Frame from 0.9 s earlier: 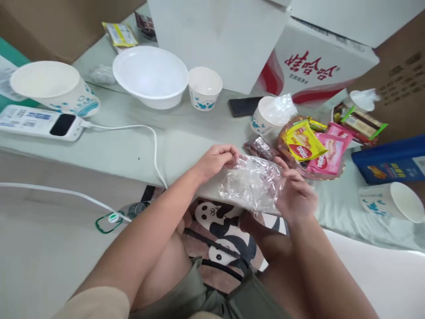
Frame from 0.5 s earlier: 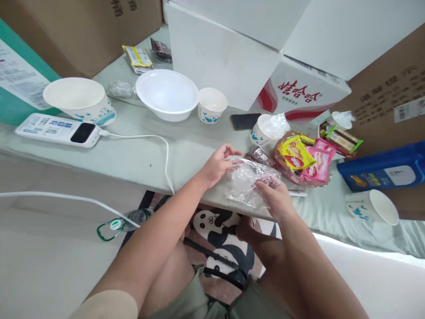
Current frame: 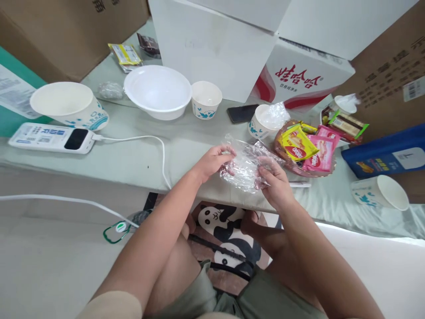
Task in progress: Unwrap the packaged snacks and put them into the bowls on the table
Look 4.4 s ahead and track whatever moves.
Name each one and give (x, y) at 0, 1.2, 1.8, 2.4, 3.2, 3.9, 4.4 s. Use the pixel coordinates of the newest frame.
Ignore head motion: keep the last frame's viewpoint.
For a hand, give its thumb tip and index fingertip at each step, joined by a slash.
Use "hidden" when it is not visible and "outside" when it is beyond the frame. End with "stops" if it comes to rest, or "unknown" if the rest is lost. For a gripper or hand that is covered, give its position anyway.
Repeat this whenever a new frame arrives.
clear plastic wrap: (244, 166) (219, 141) hidden hidden hidden hidden hidden
small paper cup with blue print: (206, 99) (206, 99) (207, 112) (222, 123) (240, 122) stops
left hand: (235, 158)/(235, 156) (215, 138)/(212, 130) (211, 131)/(214, 127) (215, 136)/(218, 133) (230, 147)/(233, 126) (255, 157)/(261, 153) (261, 157)/(264, 153)
right hand: (257, 168)/(257, 163) (221, 143)/(227, 135) (209, 115)/(204, 114) (221, 120)/(216, 121) (281, 171)/(278, 169) (308, 172)/(307, 167) (305, 174)/(315, 174)

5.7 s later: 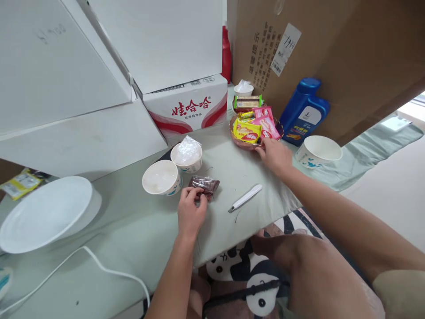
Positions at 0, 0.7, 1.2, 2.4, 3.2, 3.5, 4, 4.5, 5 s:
bowl of yellow and pink snack packets: (255, 128) (252, 114) stops
bunch of brown snack packets: (205, 187) (203, 187) (160, 226) (202, 187) (191, 222) (200, 207) (204, 200) (187, 199) (214, 206)
white utility knife: (246, 198) (246, 198) (246, 198) (246, 198) (244, 205) (240, 191) (222, 203) (222, 211) (260, 191)
clear plastic wrap sheet: (205, 187) (206, 186) hidden (204, 184) (192, 219) (200, 205) (204, 198) (187, 196) (214, 204)
left hand: (202, 194)/(204, 192) (201, 196)/(205, 193) (127, 229)/(137, 218) (168, 207)/(168, 201) (183, 207)/(195, 198) (193, 202)/(198, 192) (211, 207)/(196, 186) (193, 201)/(175, 186) (215, 208)/(209, 197)
right hand: (257, 148)/(260, 146) (248, 151)/(257, 131) (147, 209)/(138, 200) (203, 197)/(199, 178) (246, 203)/(242, 197) (238, 196)/(238, 201) (223, 208)/(213, 195) (229, 212)/(217, 201) (233, 203)/(228, 189)

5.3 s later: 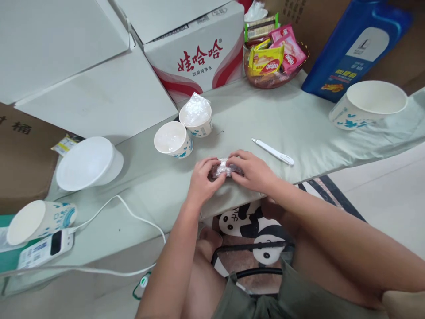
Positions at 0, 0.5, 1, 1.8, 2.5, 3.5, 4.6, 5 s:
bunch of brown snack packets: (223, 169) (221, 171) (227, 169) (230, 171) (222, 168) (220, 175) (223, 170) (217, 183)
clear plastic wrap sheet: (223, 168) (221, 170) (234, 169) (230, 170) (220, 169) (226, 175) (231, 169) (229, 177)
left hand: (223, 172)/(222, 165) (223, 178)/(223, 166) (217, 176)/(219, 166) (222, 174)/(225, 173) (204, 177)/(201, 167) (203, 176)/(203, 178) (196, 168)/(196, 169) (187, 183)/(190, 186)
right hand: (231, 173)/(224, 167) (229, 173)/(224, 171) (255, 159)/(247, 166) (244, 178)/(232, 167) (242, 173)/(234, 163) (242, 165)/(239, 165) (258, 152)/(254, 152) (270, 165)/(266, 168)

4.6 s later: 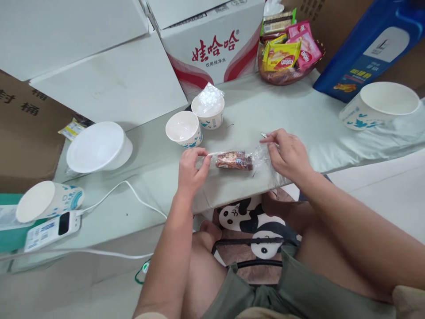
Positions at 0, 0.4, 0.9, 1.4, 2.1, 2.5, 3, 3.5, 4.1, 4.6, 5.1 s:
bunch of brown snack packets: (234, 160) (231, 170) (225, 192) (233, 164) (237, 157) (236, 163) (234, 166) (222, 173) (225, 166) (227, 161) (165, 157)
clear plastic wrap sheet: (242, 159) (243, 165) (226, 195) (233, 175) (222, 159) (218, 161) (213, 163) (199, 175) (181, 175) (161, 178) (136, 187)
left hand: (208, 157)/(207, 158) (201, 169)/(204, 172) (210, 191)/(212, 191) (182, 161)/(179, 165) (212, 165)/(208, 166) (197, 162)/(194, 164) (208, 171)/(205, 172) (175, 173)/(176, 171) (157, 174)/(155, 176) (139, 178)/(138, 177) (122, 186)/(123, 185)
right hand: (269, 145)/(266, 144) (284, 155)/(281, 157) (230, 199)/(223, 180) (235, 164)/(233, 150) (234, 163)/(234, 149) (246, 165)/(240, 150) (232, 170)/(235, 140) (218, 174)/(225, 147) (224, 161)/(232, 145) (222, 155)/(229, 142) unknown

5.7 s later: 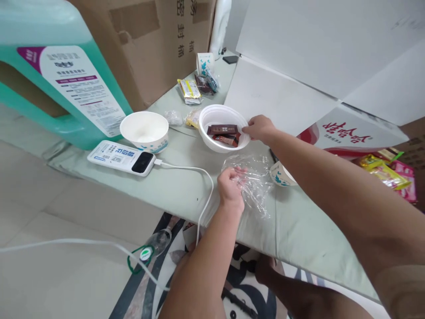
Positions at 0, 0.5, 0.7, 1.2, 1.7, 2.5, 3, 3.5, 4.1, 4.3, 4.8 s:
bunch of brown snack packets: (224, 135) (224, 128) (225, 132) hidden hidden (325, 219) stops
clear plastic wrap sheet: (250, 180) (255, 180) (254, 181) (273, 189) (300, 219) (293, 211) (310, 224) (316, 236) (331, 242) (331, 226) (337, 223)
white plastic bowl: (224, 128) (225, 122) (227, 123) hidden hidden (340, 218) stops
left hand: (236, 173)/(233, 172) (238, 171)/(235, 172) (237, 171)/(234, 171) (254, 172)/(251, 173) (269, 180)/(269, 183) (271, 180)/(268, 182) (279, 192)/(279, 186) (287, 191)/(284, 186) (302, 189)/(284, 172) (309, 186)/(288, 176) (302, 197)/(291, 189)
right hand: (243, 133)/(245, 129) (249, 115)/(247, 114) (251, 114)/(249, 112) unknown

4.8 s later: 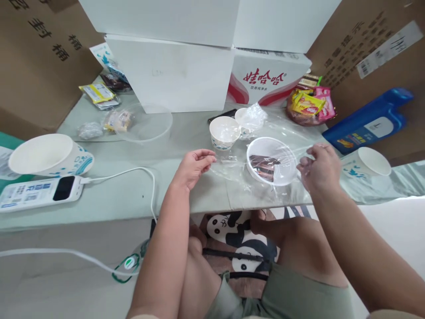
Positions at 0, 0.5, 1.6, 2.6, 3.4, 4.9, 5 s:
clear plastic wrap sheet: (256, 167) (265, 168) (229, 162) (258, 170) (254, 168) (255, 182) (254, 184)
left hand: (219, 159)/(214, 155) (229, 167)/(225, 165) (217, 154)/(213, 157) (229, 167)/(225, 165) (217, 153)/(217, 162) (244, 166)/(241, 158) (246, 173)/(243, 161)
right hand: (308, 148)/(317, 148) (317, 165)/(326, 162) (261, 159)/(254, 149) (303, 173)/(303, 171) (307, 164)/(313, 164) (263, 162)/(256, 165) (259, 166)/(253, 170)

